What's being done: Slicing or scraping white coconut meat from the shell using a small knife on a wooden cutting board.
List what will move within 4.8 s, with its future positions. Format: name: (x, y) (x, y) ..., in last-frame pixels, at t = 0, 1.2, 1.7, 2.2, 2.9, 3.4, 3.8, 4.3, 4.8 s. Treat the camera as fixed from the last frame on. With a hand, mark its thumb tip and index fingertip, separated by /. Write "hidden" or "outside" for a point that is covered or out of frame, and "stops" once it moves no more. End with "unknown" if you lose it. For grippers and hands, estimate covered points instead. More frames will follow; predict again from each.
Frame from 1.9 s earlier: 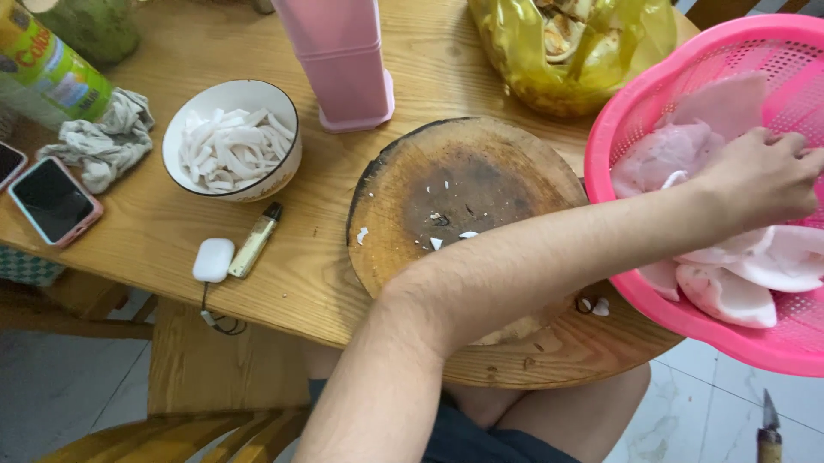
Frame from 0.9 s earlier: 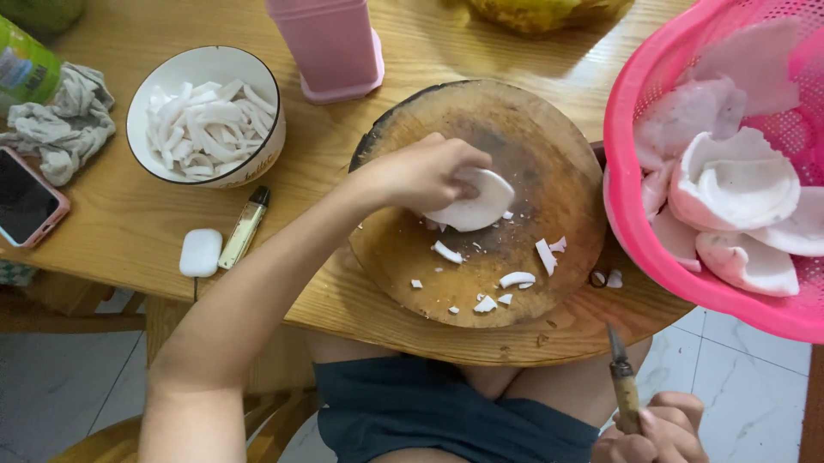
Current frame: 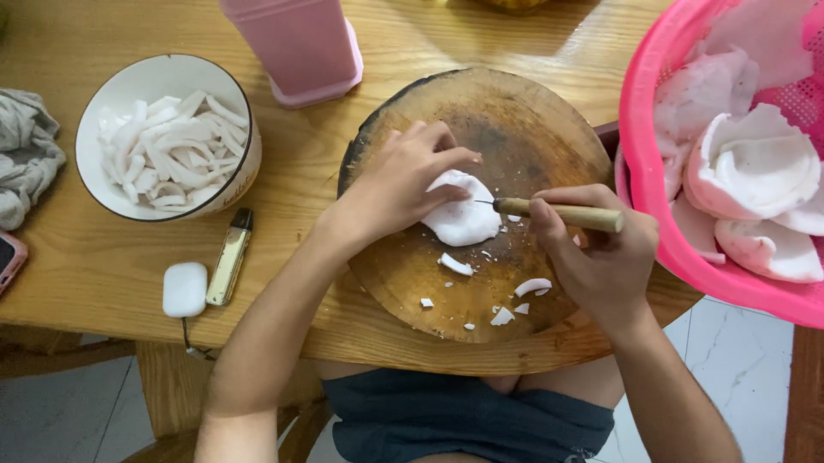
small wooden-handled knife: (547, 211) (452, 198) (545, 192) (541, 190) (526, 186) (515, 173) (503, 171) (530, 117) (501, 161)
large piece of white coconut meat: (461, 210) (430, 213) (450, 210) stops
left hand: (465, 192)/(470, 170) (427, 250)/(418, 219) (442, 251)/(454, 231) (450, 258)/(460, 247) (451, 255)/(471, 244) (450, 257)/(473, 245) (450, 259)/(473, 247) (450, 255)/(473, 244) (437, 255)/(460, 245)
right hand: (535, 202)/(541, 197) (437, 192)/(434, 187) (518, 206)/(529, 194) (533, 192)/(536, 188) (515, 193)/(514, 184) (503, 178)/(506, 172) (490, 182)/(495, 168) (519, 121)/(528, 116) (498, 142)/(510, 158)

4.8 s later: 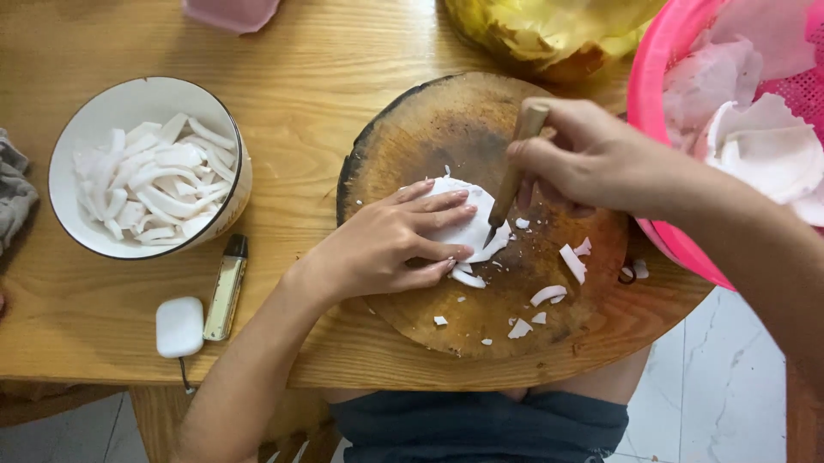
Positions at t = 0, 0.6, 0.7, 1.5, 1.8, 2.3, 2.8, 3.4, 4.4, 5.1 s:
small wooden-handled knife: (512, 170) (505, 184) (502, 184) (526, 102) (503, 161) (485, 185) (478, 189) (507, 102) (466, 182) (502, 80)
left hand: (450, 272)/(473, 259) (448, 270)/(470, 260) (447, 270)/(471, 260) (445, 271)/(468, 258) (438, 270)/(462, 260) (435, 268)/(456, 258) (432, 267)/(454, 259) (433, 266)/(457, 259) (423, 259)/(444, 246) (420, 260)/(439, 246)
right hand: (508, 150)/(522, 166) (499, 169)/(513, 182) (492, 170)/(508, 184) (518, 89)/(517, 125) (500, 154)/(504, 159) (476, 171)/(501, 180) (465, 173)/(488, 184) (494, 82)/(507, 85) (457, 169)/(464, 177) (494, 65)/(502, 104)

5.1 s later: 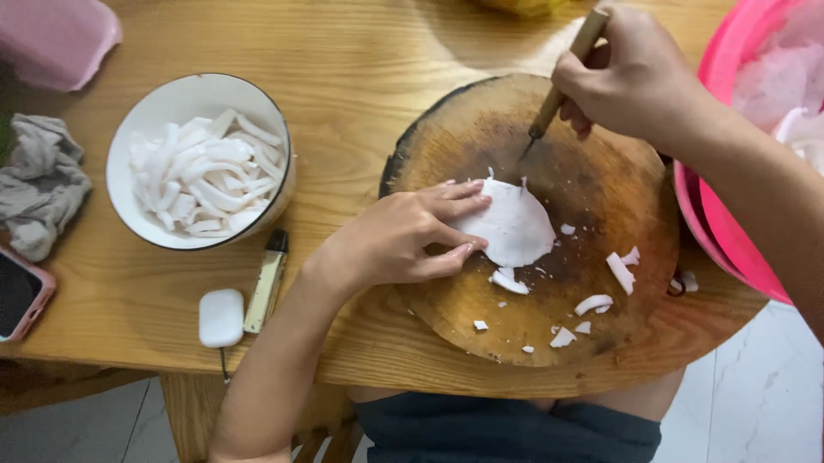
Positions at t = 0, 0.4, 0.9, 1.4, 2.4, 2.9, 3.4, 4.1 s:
small wooden-handled knife: (564, 80) (539, 139) (508, 179) (506, 174) (511, 154) (490, 155) (508, 95) (472, 164)
left hand: (470, 260)/(488, 247) (470, 254)/(483, 244) (466, 248)/(484, 236) (462, 246)/(484, 233) (461, 235)/(470, 229) (455, 234)/(461, 237) (452, 231)/(455, 230) (447, 225)/(449, 227)
right hand: (556, 64)/(563, 104) (534, 122)/(542, 133) (497, 164)/(516, 172) (497, 159)/(515, 169) (509, 143)/(511, 145) (479, 140)/(495, 151) (493, 74)/(512, 83) (463, 154)/(479, 158)

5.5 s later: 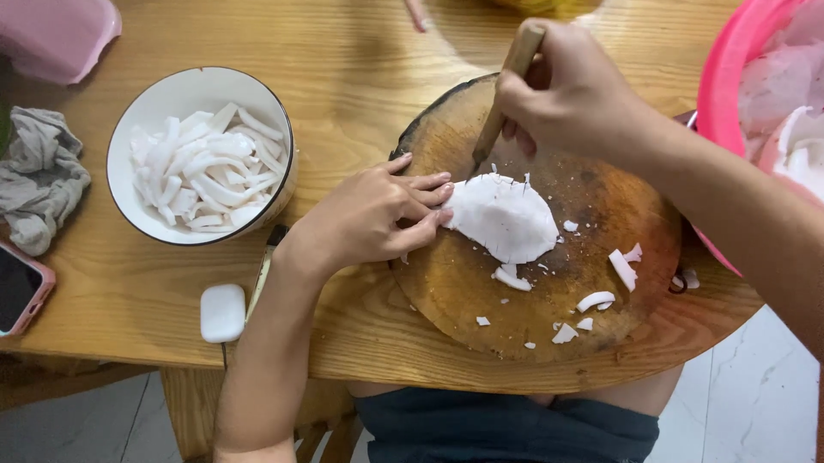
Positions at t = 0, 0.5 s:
small wooden-handled knife: (505, 96) (462, 156)
right hand: (499, 83)/(510, 92) (456, 145)/(466, 150)

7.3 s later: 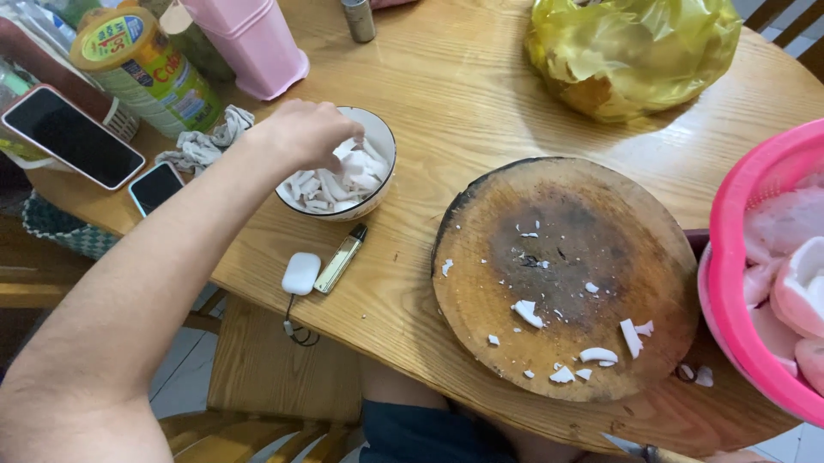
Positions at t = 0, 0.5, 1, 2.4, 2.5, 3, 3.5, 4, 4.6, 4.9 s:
small wooden-handled knife: hidden (695, 422) outside outside outside outside outside outside outside outside
straight coconut strip: (631, 337) (631, 337) (631, 337) (631, 337) (631, 337) hidden hidden hidden hidden (445, 174)
left hand: (334, 169)/(353, 144) (474, 230)/(480, 225) (537, 315)/(537, 318) (572, 340)/(594, 329) (597, 339)/(604, 336) (646, 340)/(653, 340) (648, 346)/(643, 343) (570, 321)/(586, 326) (598, 331)/(605, 330) (433, 177)/(434, 177)

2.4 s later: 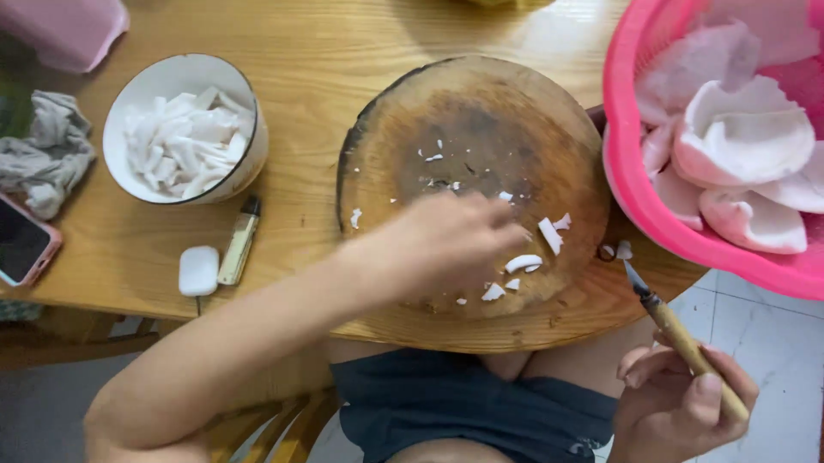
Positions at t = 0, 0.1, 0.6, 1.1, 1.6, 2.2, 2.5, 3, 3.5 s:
small wooden-handled knife: (682, 343) (691, 354) (687, 348) (692, 341) (688, 366) (685, 363) (672, 354) (661, 350) (683, 375)
straight coconut strip: (550, 235) (550, 235) hidden hidden hidden hidden (304, 114) hidden hidden
left hand: (489, 260)/(509, 243) (515, 251)/(522, 245) (563, 236)/(569, 234) (568, 240)/(564, 238) (490, 239)/(506, 239) (518, 240)/(525, 238) (289, 121)/(291, 121) (219, 108)/(212, 94) (685, 75)/(718, 74)
right hand: (704, 379)/(702, 356) (709, 388)/(711, 366) (705, 380)/(701, 359) (718, 381)/(715, 360) (707, 396)/(710, 372) (707, 391)/(701, 369) (700, 388)/(695, 361) (688, 382)/(682, 357) (712, 403)/(703, 377)

